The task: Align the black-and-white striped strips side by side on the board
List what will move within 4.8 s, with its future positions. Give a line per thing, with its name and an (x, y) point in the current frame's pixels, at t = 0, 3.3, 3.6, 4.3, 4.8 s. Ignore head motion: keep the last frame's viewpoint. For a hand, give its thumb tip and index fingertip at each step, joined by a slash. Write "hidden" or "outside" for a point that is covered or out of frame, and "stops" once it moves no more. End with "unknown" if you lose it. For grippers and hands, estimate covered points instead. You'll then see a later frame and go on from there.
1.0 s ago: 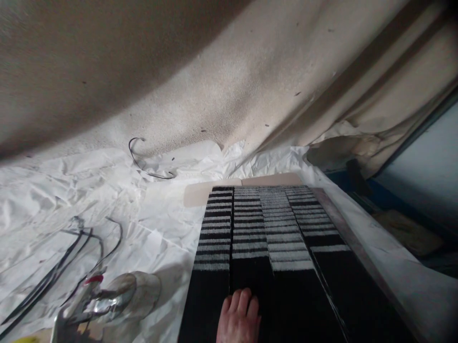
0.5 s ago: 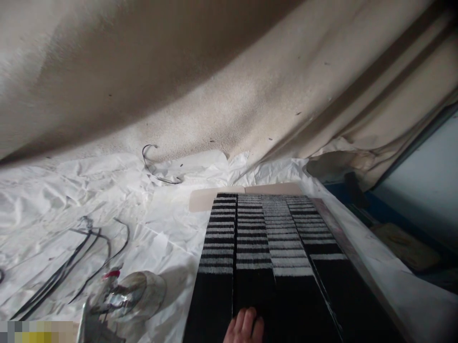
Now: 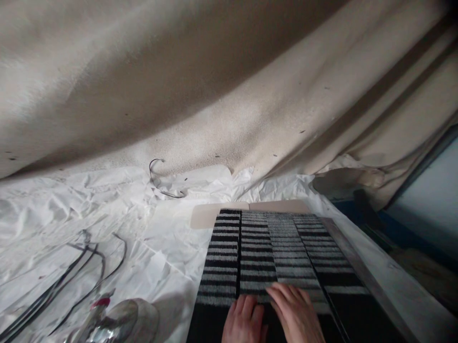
black-and-white striped strip: (258, 271) (258, 255) (258, 256) (258, 257) (260, 262)
left hand: (262, 322)/(263, 314) (256, 273)/(258, 265) (259, 230)/(254, 218) (259, 233)/(254, 218) (262, 258)/(260, 242)
right hand: (275, 301)/(265, 291) (258, 217)/(251, 218) (258, 217)/(252, 218) (259, 217)/(253, 220) (270, 211)/(262, 206)

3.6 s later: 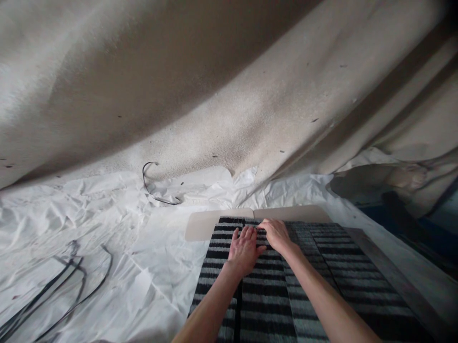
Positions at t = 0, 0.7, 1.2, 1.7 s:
black-and-white striped strip: (265, 282) (264, 284) (267, 292) (270, 317)
left hand: (264, 245)/(258, 229) (265, 249)/(258, 230) (270, 286)/(266, 262) (272, 291)/(276, 282)
right hand: (264, 227)/(256, 228) (264, 228)/(257, 232) (278, 220)/(268, 214) outside

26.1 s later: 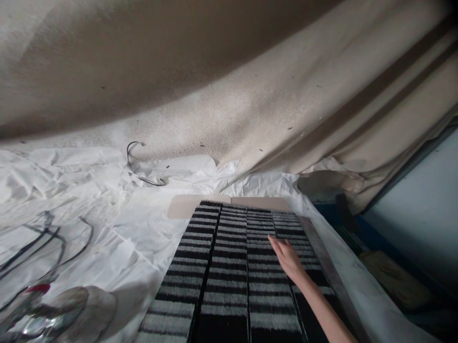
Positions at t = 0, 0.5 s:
right hand: (270, 245)/(265, 237) (267, 249)/(261, 248)

